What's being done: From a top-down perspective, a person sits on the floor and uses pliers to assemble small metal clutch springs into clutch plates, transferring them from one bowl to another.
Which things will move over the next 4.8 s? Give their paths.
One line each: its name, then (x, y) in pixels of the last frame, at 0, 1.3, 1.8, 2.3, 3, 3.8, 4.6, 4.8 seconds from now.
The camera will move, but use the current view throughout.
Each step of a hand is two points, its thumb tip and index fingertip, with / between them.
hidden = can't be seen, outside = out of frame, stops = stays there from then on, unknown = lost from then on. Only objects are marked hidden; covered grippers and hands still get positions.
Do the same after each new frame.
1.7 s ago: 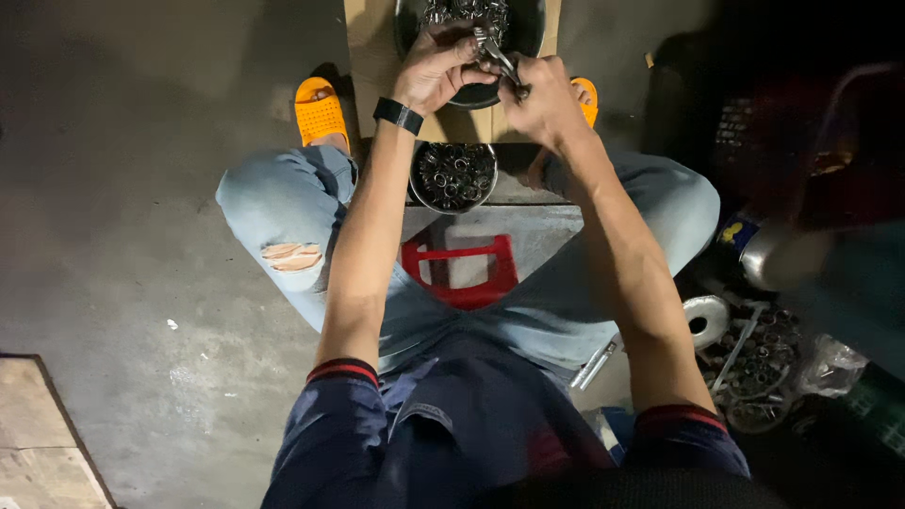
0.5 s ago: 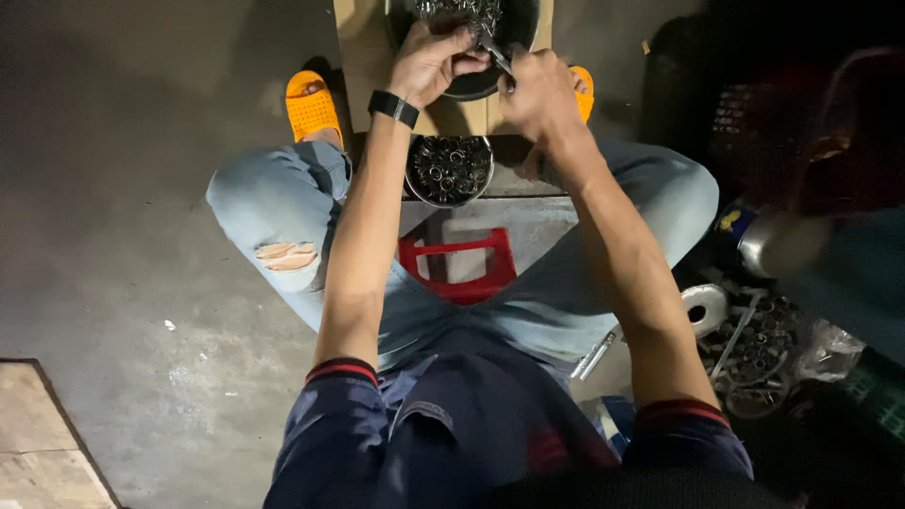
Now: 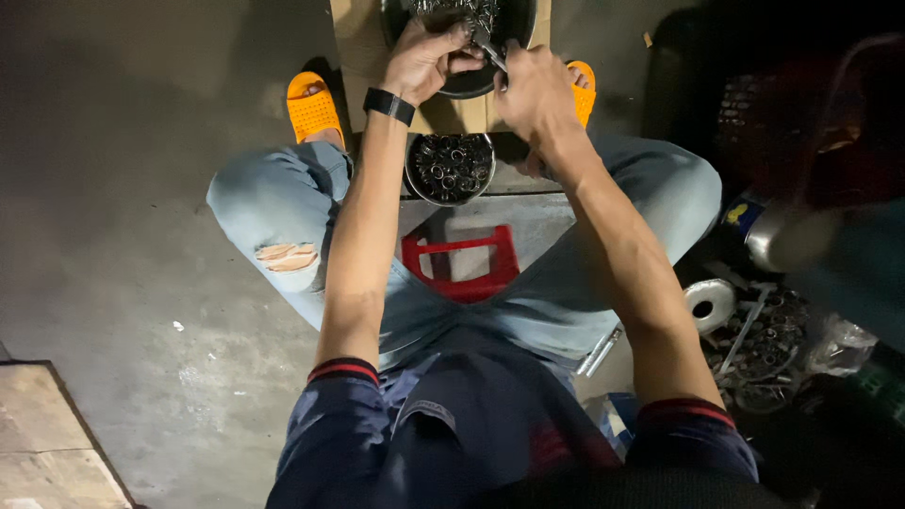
metal pliers: (495, 57) (501, 59) (498, 56) (492, 57) (496, 57) (496, 53) (526, 28) (512, 41)
tangled bunch of metal springs: (457, 13) (459, 9) (459, 7) (457, 8) (458, 10) (458, 10) (479, 18) (477, 6)
left hand: (479, 29)/(485, 15) (477, 36)/(483, 13) (477, 32)/(485, 17) (476, 28)/(483, 11) (479, 28)/(486, 20) (480, 27)/(486, 9) (450, 17)/(461, 15) outside
right hand: (502, 79)/(515, 78) (502, 81)/(511, 85) (502, 79)/(509, 81) (503, 75)/(511, 80) (506, 77)/(514, 80) (504, 70)/(515, 70) (525, 53)/(542, 67) (513, 66)/(522, 76)

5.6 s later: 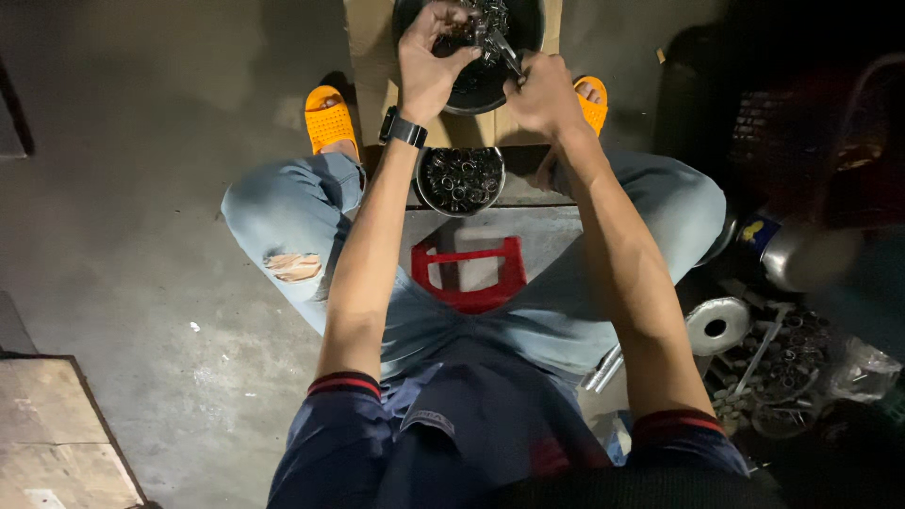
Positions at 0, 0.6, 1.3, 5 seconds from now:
left hand: (487, 45)/(470, 16) (488, 47)/(482, 2) (472, 51)/(478, 27) (465, 51)/(452, 33)
right hand: (510, 87)/(528, 95) (507, 81)/(522, 102) (505, 97)/(521, 109) (553, 36)/(543, 68)

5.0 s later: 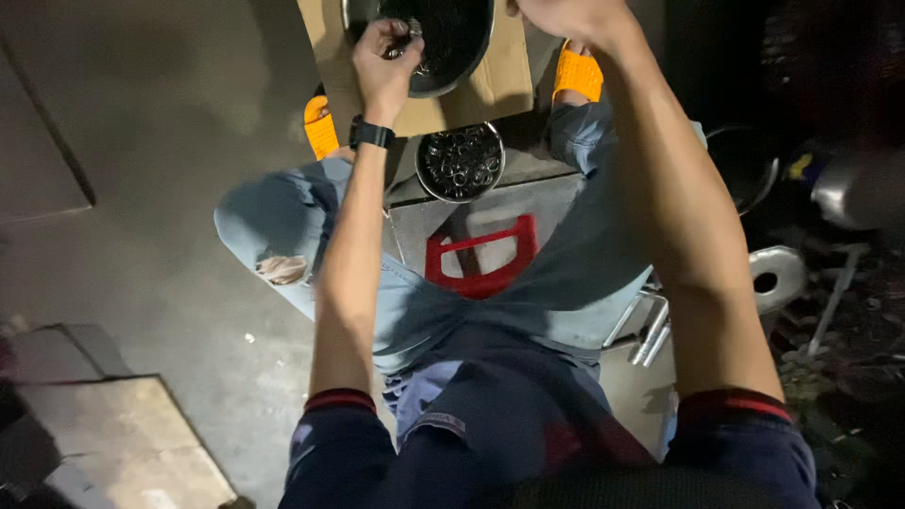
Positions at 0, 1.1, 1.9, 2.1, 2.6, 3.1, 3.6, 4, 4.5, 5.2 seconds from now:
metal pliers: hidden (451, 31) (448, 44) (451, 46) (449, 48) (448, 47) (454, 50) stops
left hand: (429, 34)/(411, 18) (421, 34)/outside (402, 38)/(409, 35) (401, 37)/(413, 26) (407, 41)/(413, 20) (412, 37)/(422, 20) (416, 38)/(424, 20) (423, 37)/(433, 26) stops
right hand: outside/(508, 35) (462, 52)/(475, 57) (464, 68)/(483, 74) (463, 69)/(482, 75) (461, 69)/(477, 78) (460, 69)/(471, 71) (463, 72)/(476, 77) (470, 68)/(484, 70) (464, 69)/(480, 72) (468, 75)/(480, 86)

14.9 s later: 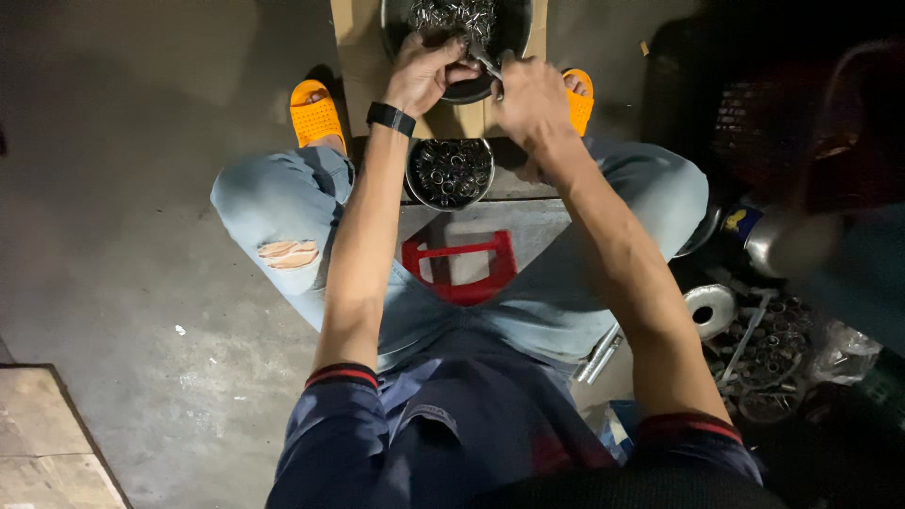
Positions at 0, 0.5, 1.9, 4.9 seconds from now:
left hand: (474, 40)/(478, 29) (471, 40)/(480, 33) (473, 36)/(481, 27) (420, 162)/(433, 168)
right hand: (500, 82)/(508, 88) (498, 84)/(508, 86) (507, 81)/(510, 79) (563, 90)/(590, 89)

